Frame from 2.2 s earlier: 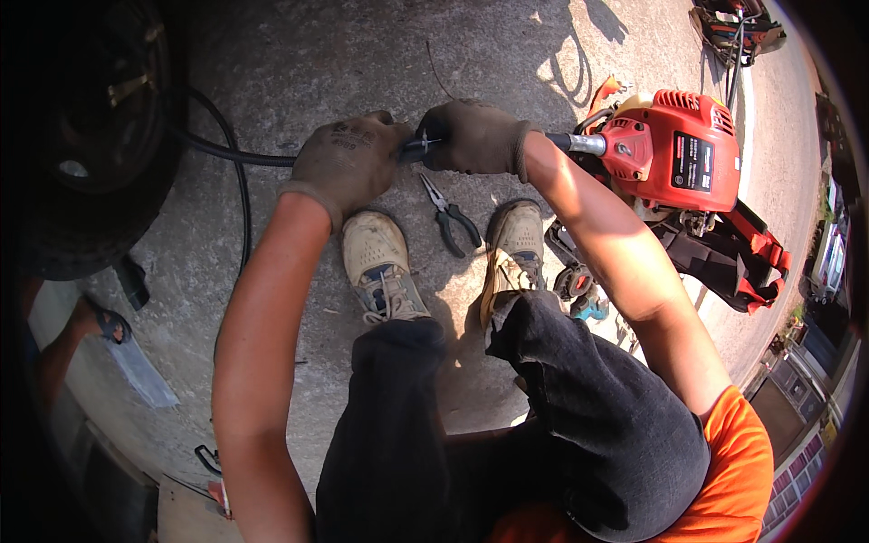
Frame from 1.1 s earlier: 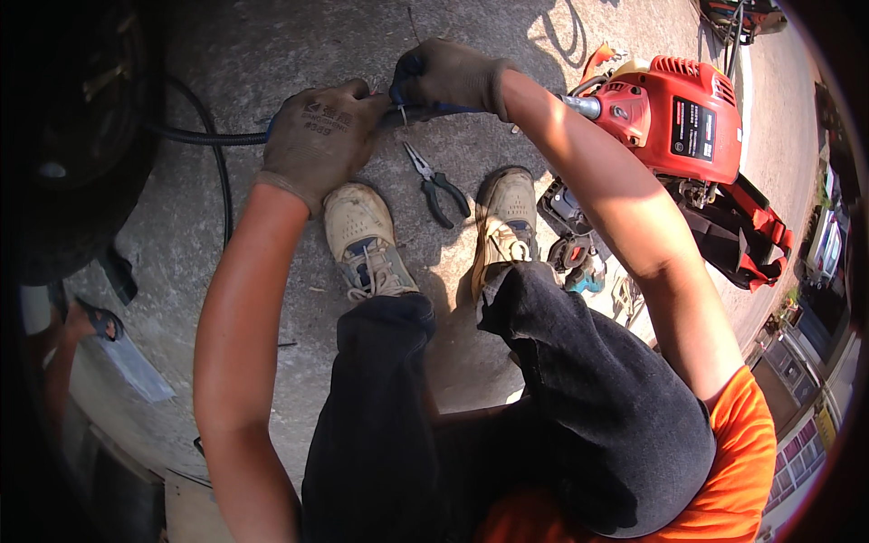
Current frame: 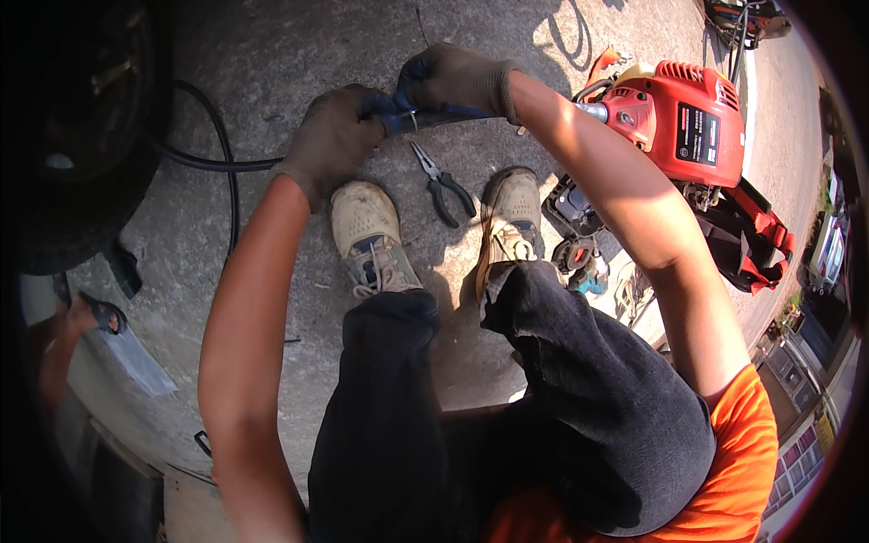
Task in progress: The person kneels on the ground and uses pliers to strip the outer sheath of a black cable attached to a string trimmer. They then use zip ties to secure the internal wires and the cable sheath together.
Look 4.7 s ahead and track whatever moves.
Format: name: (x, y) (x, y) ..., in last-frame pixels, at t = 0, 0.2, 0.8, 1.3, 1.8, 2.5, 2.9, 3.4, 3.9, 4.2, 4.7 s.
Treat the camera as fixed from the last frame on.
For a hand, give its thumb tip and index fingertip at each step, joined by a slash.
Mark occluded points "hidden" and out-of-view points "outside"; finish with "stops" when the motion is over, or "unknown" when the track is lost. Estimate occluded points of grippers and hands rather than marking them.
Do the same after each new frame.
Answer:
black corrugated cable: (239, 167) (239, 155) (241, 149) (243, 136) (245, 144) (238, 129) (244, 158) (239, 145) (205, 156) (225, 134) (238, 142)
left hand: (382, 124)/(382, 111) (373, 120)/(373, 106) (381, 118)/(382, 98) (380, 118)/(386, 99) (377, 121)/(385, 102) (371, 122)/(367, 103) (370, 123)/(373, 95) (375, 101)/(386, 69) (350, 81)/(372, 77) (365, 113)/(371, 100) (375, 117)/(380, 105)
right hand: (407, 99)/(405, 96) (424, 104)/(414, 97) (424, 110)/(419, 109) (412, 98)/(408, 94) (412, 98)/(408, 90) (412, 96)/(408, 93) (407, 96)/(404, 93) (435, 102)/(422, 96) (432, 92)/(423, 91) (432, 87)/(422, 85) (426, 86)/(416, 85)

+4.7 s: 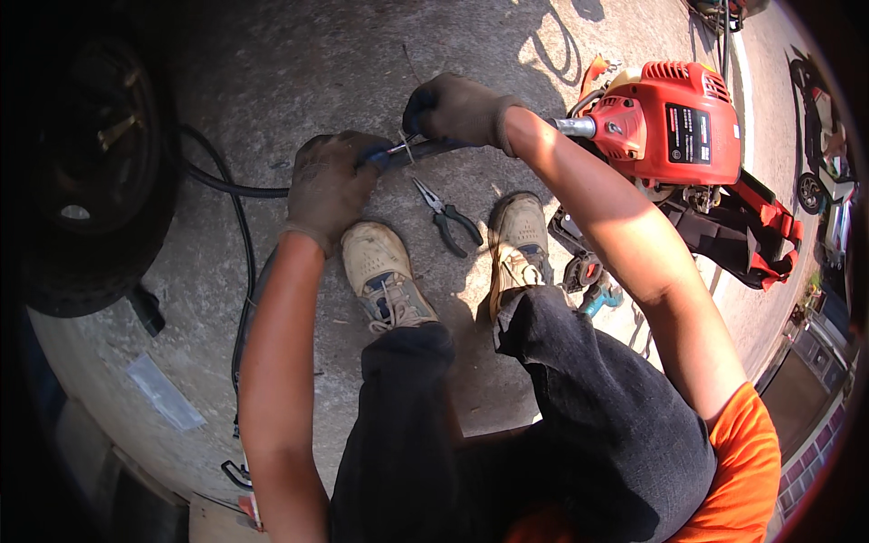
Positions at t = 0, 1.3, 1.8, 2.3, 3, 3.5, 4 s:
black corrugated cable: (247, 191) (251, 143) (262, 130) (264, 139) (270, 137) (251, 138) (262, 120)
left hand: (373, 160)/(378, 146) (378, 160)/(381, 144) (378, 161)/(380, 142) (388, 157)/(388, 136) (388, 158)/(397, 139) (362, 167)/(371, 146) (375, 160)/(390, 134)
right hand: (420, 123)/(411, 122) (410, 145)/(404, 136) (404, 148)/(405, 140) (418, 150)/(407, 142) (430, 148)/(409, 149) (457, 131)/(435, 133) (433, 139)/(425, 136)

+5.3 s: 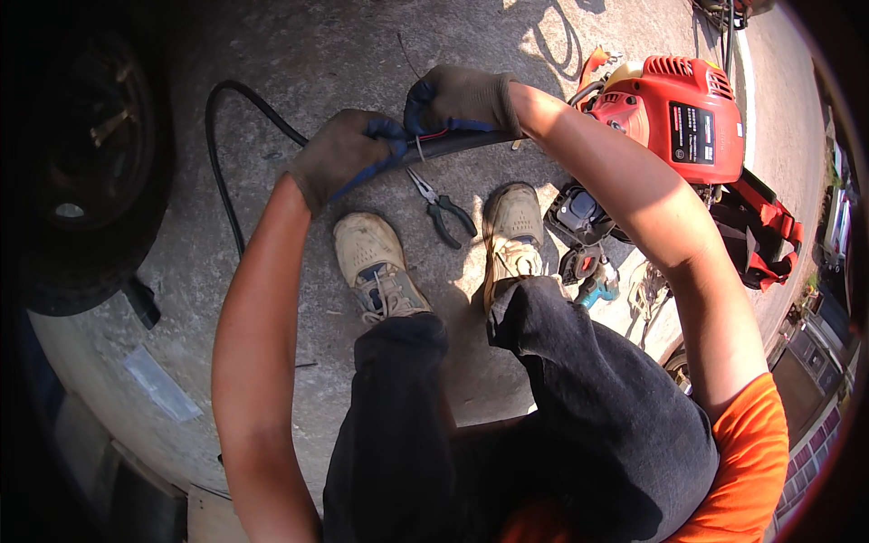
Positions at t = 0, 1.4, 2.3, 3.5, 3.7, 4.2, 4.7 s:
left hand: (392, 150)/(400, 143) (386, 158)/(399, 146) (386, 151)/(395, 144) (418, 177)/(414, 145) (426, 177)/(419, 147) (398, 172)/(400, 145) (412, 165)/(419, 142)
right hand: (423, 131)/(410, 125) (425, 137)/(421, 134) (424, 137)/(423, 130) (448, 155)/(438, 147) (446, 154)/(435, 145) (443, 157)/(430, 138) (447, 152)/(437, 137)

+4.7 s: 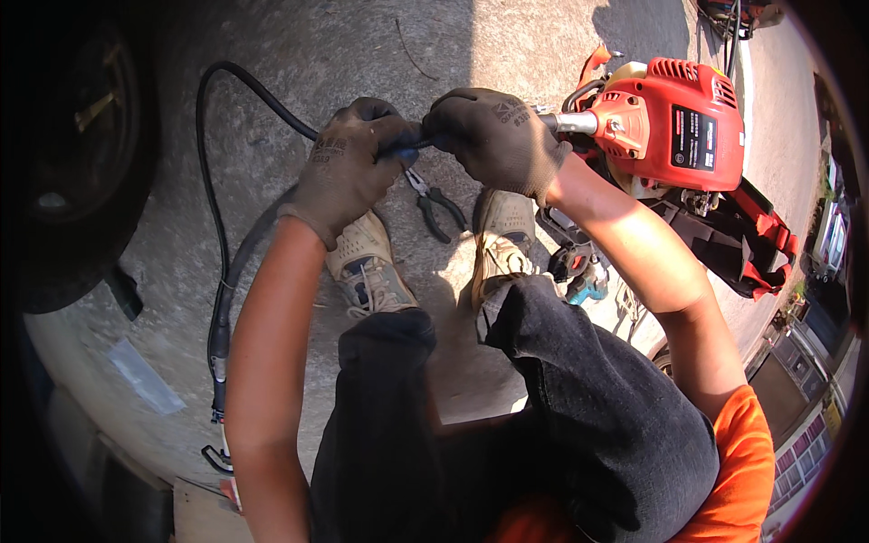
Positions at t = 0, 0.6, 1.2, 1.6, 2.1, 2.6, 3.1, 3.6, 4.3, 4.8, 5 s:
black corrugated cable: (272, 102) (268, 99) (270, 97) (276, 95) (283, 99) (295, 101) (291, 107) (290, 105) (281, 96) stops
left hand: (405, 154)/(413, 131) (410, 142)/(408, 119) (420, 145)/(408, 127) (421, 140)/(407, 121) (418, 138)/(406, 120) (418, 141)/(404, 121) (419, 136)/(405, 117) (415, 139)/(401, 99) (424, 138)/(402, 120) (418, 140)/(414, 110) (415, 145)/(418, 112)
right hand: (442, 142)/(433, 126) (449, 139)/(442, 125) (450, 138)/(438, 128) (445, 129)/(437, 121) (439, 132)/(431, 123) (443, 127)/(436, 117) (427, 131)/(429, 119) (450, 138)/(436, 110) (447, 135)/(428, 104) (430, 229)/(434, 208) (453, 221)/(451, 213)

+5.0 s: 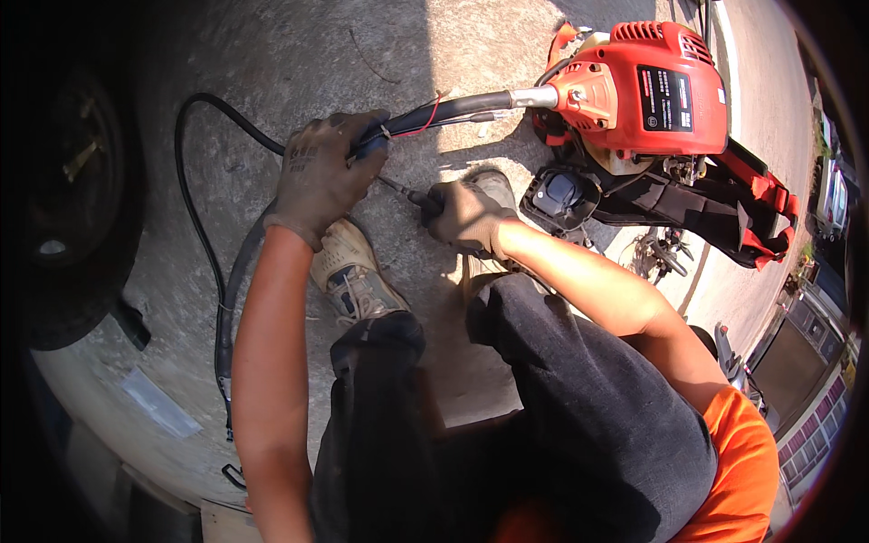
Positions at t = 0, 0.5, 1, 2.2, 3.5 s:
needle-nose pliers: (415, 198) (459, 156) (457, 150) (453, 149) (464, 206)
left hand: (376, 151)/(377, 119) (372, 151)/(373, 118) (372, 151)/(375, 119) (377, 153)/(391, 127) (364, 153)/(355, 134)
right hand: (432, 221)/(432, 214) (487, 186)/(483, 161) (488, 176)/(478, 156) (502, 176)/(483, 153) (481, 238)/(477, 211)

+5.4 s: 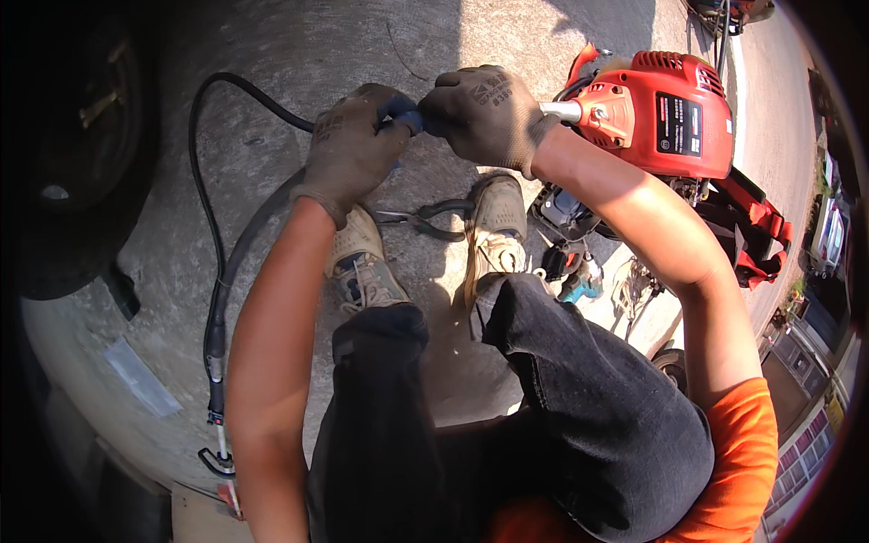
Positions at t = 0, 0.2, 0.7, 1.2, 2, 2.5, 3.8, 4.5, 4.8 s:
black corrugated cable: (266, 100) (245, 95) (247, 130) (259, 115) (285, 85) (284, 76) (292, 74) (277, 78) (300, 74)
left hand: (413, 126)/(405, 112) (362, 135)/(363, 109) (369, 157)/(363, 142) (379, 144)/(367, 147) (422, 129)/(414, 107) (410, 118)/(411, 106) (418, 127)/(417, 103) (392, 118)/(396, 101) (421, 135)/(425, 124)
right hand: (438, 129)/(436, 116) (447, 125)/(438, 116) (437, 125)/(426, 112) (425, 126)/(413, 107) (454, 123)/(433, 111) (456, 115)/(443, 105) (456, 119)/(449, 106) (532, 114)/(514, 103) (499, 146)/(499, 132)

